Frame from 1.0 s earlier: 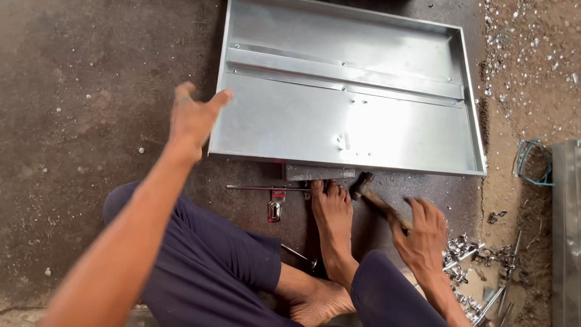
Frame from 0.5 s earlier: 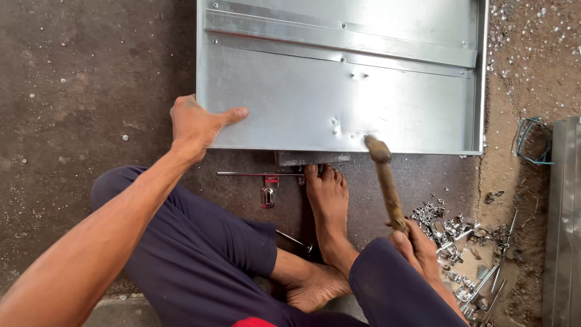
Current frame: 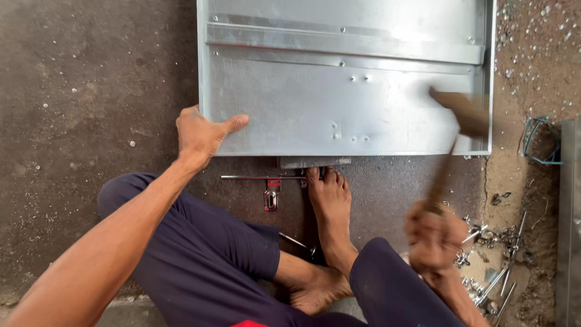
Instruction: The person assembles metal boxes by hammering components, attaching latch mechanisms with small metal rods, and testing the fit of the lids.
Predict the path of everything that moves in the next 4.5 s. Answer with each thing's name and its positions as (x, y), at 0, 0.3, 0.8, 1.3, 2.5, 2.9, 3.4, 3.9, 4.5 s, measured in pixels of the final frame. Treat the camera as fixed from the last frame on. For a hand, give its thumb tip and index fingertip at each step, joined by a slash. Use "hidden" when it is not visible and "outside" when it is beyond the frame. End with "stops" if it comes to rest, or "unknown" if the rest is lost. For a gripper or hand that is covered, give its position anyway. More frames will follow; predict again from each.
galvanized metal box lid: (345, 62) (352, 62) (351, 61) (489, 6) (355, 82) (348, 106) stops
wooden-handled hammer: (447, 163) (421, 170) (398, 210) (395, 186) hidden hidden hidden hidden hidden
metal latch rod with hasp: (271, 180) (271, 180) (271, 180) (271, 180) (201, 177) (205, 150) (219, 118) (344, 103) (352, 102)
left hand: (248, 121)/(229, 116) (248, 121)/(227, 116) (249, 118)/(208, 97) (229, 35)/(253, 15) (244, 172)/(253, 153) (236, 147)/(236, 140) (254, 104)/(249, 92) (377, 107)/(374, 106) (389, 97)/(386, 96)
right hand: (431, 218)/(410, 216) (398, 216)/(395, 223) (406, 236)/(408, 236) (381, 220)/(385, 206) (474, 155)/(461, 150) (454, 219)/(454, 214) (444, 211)/(445, 203) (459, 200)/(462, 197) (446, 141)/(448, 139)

